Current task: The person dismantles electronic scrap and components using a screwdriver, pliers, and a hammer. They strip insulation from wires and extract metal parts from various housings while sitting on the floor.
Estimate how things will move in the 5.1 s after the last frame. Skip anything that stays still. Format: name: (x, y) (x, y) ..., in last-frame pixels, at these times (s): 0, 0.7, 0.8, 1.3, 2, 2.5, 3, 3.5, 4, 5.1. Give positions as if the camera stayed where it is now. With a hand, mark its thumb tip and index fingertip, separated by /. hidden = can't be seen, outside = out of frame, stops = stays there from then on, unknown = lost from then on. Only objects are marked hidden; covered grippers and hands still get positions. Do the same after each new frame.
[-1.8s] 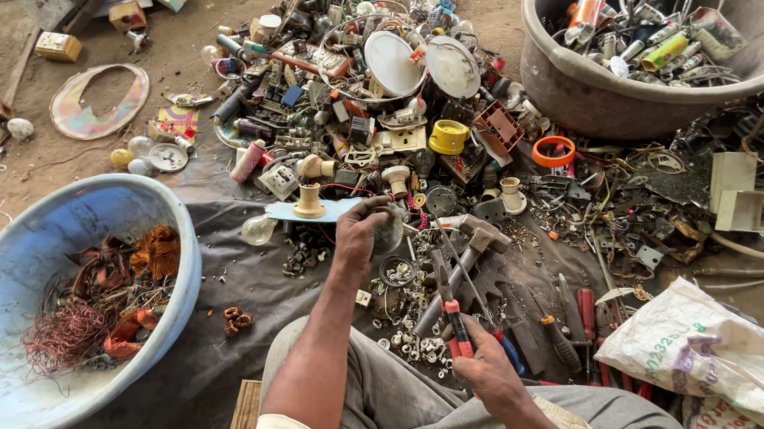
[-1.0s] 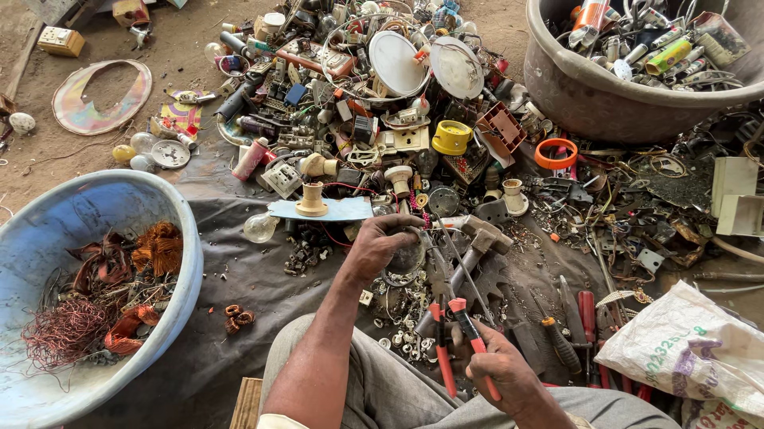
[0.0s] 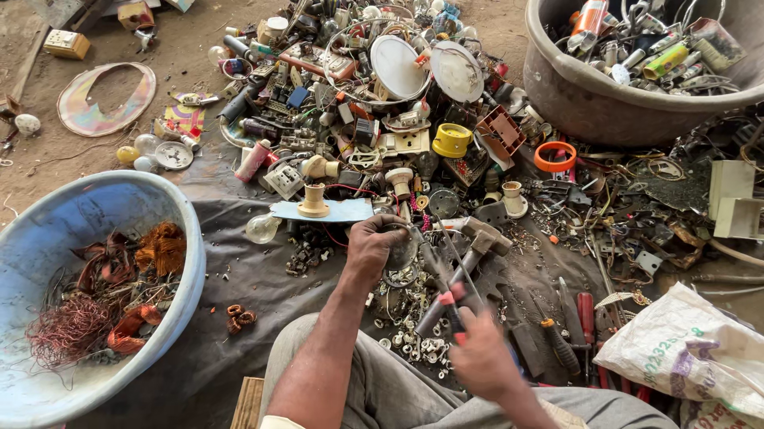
red-handled pliers: (449, 298) (451, 306) (447, 315) (426, 359) (433, 344) stops
round grey metal part: (401, 248) (386, 231) (392, 240) (387, 232) (375, 219) (378, 208) (382, 206) (377, 205) (381, 208) (457, 269)
small dark ring part: (400, 275) (400, 275) (400, 275) (400, 275) hidden hidden hidden (507, 215) hidden hidden
left hand: (404, 229)/(406, 224) (379, 218)/(384, 211) (391, 224)/(396, 218) (388, 221)/(388, 216) (369, 199)/(368, 197) (370, 194)/(371, 193) (374, 190)/(375, 191) (370, 187)/(372, 188) (377, 190)/(376, 191) (396, 227)/(401, 227)
right hand: (453, 346)/(448, 317) (464, 353)/(459, 328) (462, 358)/(455, 340) (454, 384)/(456, 371) (407, 279)/(383, 250) (397, 260)/(399, 226) (403, 254)/(404, 253) (514, 226)/(515, 220) (407, 278)/(404, 269) (459, 276)/(466, 255)

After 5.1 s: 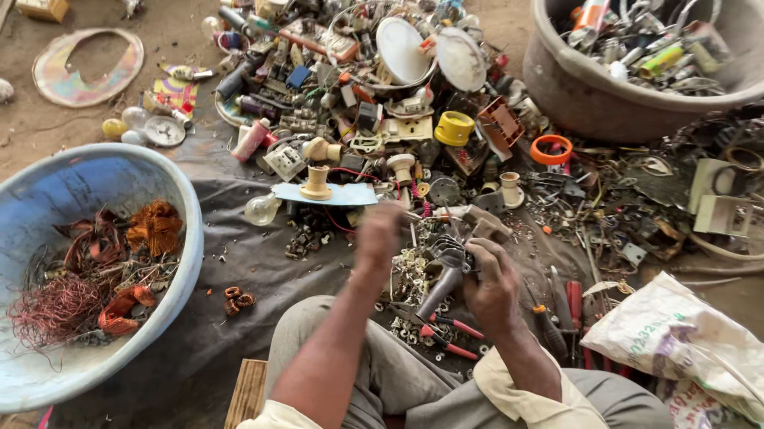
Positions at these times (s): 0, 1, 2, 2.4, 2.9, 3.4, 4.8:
light blue plate with lamp holder: (322, 193) (335, 181) (289, 105) (301, 139) stops
large thin metal hoop: (382, 45) (382, 45) (382, 45) (382, 45) (393, 39) (360, 149) (318, 230)
left hand: (400, 213)/(404, 213) (313, 184)/(307, 187) (270, 128)/(263, 121) (355, 124)/(355, 100) (398, 22)/(401, 29) (327, 183)/(337, 183) (235, 272)/(238, 263)
right hand: (461, 262)/(470, 242) (513, 250)/(503, 244) (431, 288)/(430, 271) (426, 296)/(423, 279) (423, 297)/(425, 281) (434, 278)/(435, 259) (433, 202)/(430, 205)

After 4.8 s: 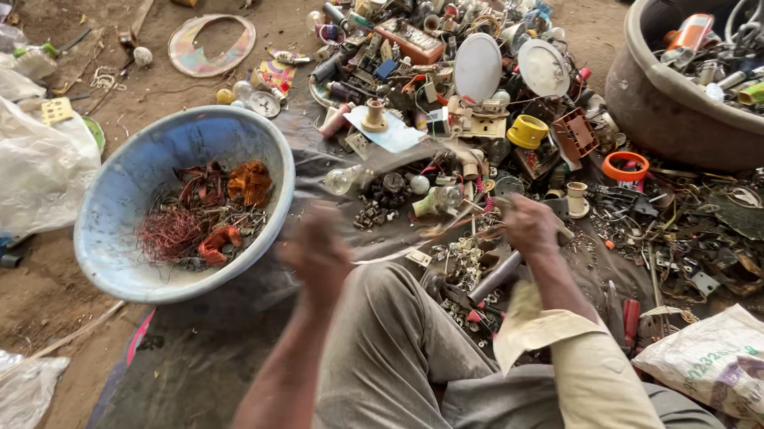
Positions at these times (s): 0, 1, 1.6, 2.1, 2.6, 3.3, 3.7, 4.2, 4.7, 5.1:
large thin metal hoop: (400, 203) (356, 173) (420, 201) (322, 214) (371, 201) (406, 187) stops
small component with short wires: hidden hidden hidden (468, 221) (511, 216) (509, 250) (497, 235) (496, 225) (484, 207) (454, 209)
left hand: (331, 222)/(335, 215) (325, 201)/(321, 188) (343, 198)/(360, 201) (221, 211)/(234, 207) (329, 197)/(337, 198) (491, 229)/(500, 220) (486, 217)/(502, 210) (487, 224)/(497, 225) (474, 207)/(478, 200) (459, 209)/(456, 201)
right hand: (502, 199)/(498, 203) (472, 186)/(476, 171) (510, 269)/(510, 253) (494, 206)/(498, 211) (513, 215)/(507, 190) (523, 242)/(526, 228) (496, 246)/(498, 242) (500, 237)/(500, 233) (456, 283)/(452, 279) (485, 240)/(482, 231)

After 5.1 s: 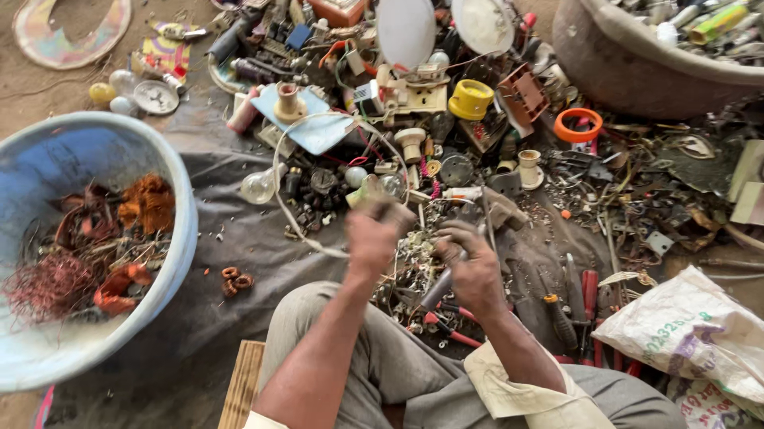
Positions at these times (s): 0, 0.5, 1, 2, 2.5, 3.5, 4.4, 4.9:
red-handled pliers: (436, 316) (436, 316) (436, 316) (436, 316) (436, 316) (449, 333) (440, 280) (441, 280)
small component with short wires: (400, 212) (371, 186) (430, 233) (434, 219) (431, 225) (412, 195) (424, 200) (428, 210)
left hand: (405, 213)/(402, 201) (363, 179)/(364, 176) (427, 229)/(429, 235) (430, 216)/(424, 207) (429, 226)/(425, 216) (411, 198)/(409, 189) (424, 197)/(419, 195) (430, 208)/(425, 203)
right hand: (437, 248)/(434, 236) (398, 265)/(395, 261) (433, 244)/(433, 234) (459, 261)/(468, 249) (489, 271)/(515, 263) (463, 358)/(466, 346) (445, 320)/(432, 304) (443, 321)/(442, 312)

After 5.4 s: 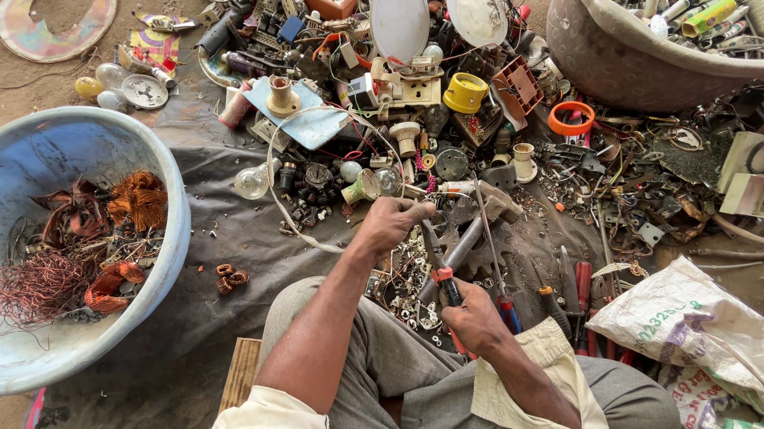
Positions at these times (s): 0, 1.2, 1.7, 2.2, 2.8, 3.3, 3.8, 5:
red-handled pliers: (443, 275) (446, 266) (451, 268) (447, 276) (456, 263) (439, 268) (450, 269) (457, 263)
small component with short wires: (430, 213) (429, 201) (433, 202) (427, 200) (433, 198) (416, 194) (423, 202) (439, 201)
left hand: (432, 207)/(427, 220) (432, 201)/(434, 203) (434, 204)/(436, 205) (425, 198)/(436, 207) (425, 194)/(431, 191) (406, 193)/(418, 197) (407, 190)/(425, 198) (420, 229)/(429, 202)
right hand: (447, 314)/(436, 306) (448, 306)/(434, 278) (452, 301)/(447, 295) (447, 312)/(431, 296) (457, 305)/(447, 292) (437, 305)/(432, 295) (448, 303)/(442, 293) (451, 295)/(449, 279)

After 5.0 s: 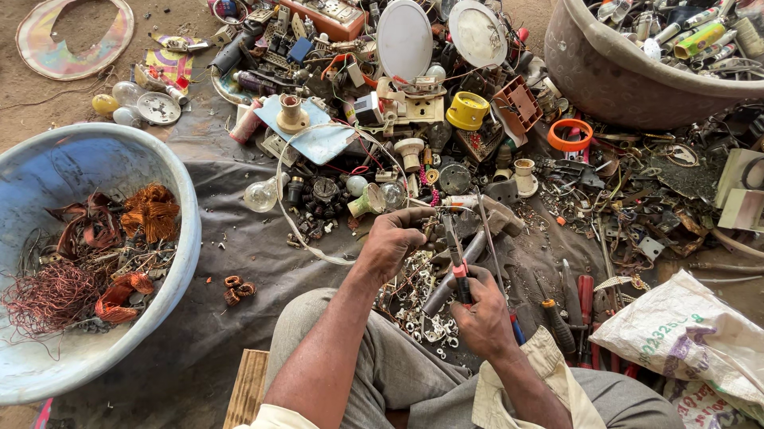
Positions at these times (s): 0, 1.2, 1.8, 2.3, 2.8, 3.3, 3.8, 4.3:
red-handled pliers: (460, 272) (439, 309) stops
small component with short wires: (443, 211) (456, 254) (464, 256) (461, 257) (458, 256) (464, 259) (465, 257) (469, 262)
left hand: (424, 238)/(433, 212) (447, 244)/(448, 242) (452, 247)/(453, 243) (454, 246)/(453, 243) (447, 247)/(450, 241) (449, 255)/(448, 243) (451, 251)/(456, 254) (453, 255)/(456, 261)
right hand: (454, 304)/(452, 288) (460, 265)/(466, 256) (466, 268)/(470, 254) (462, 270)/(467, 257) (461, 269)/(465, 260) (471, 268)/(472, 257) stops

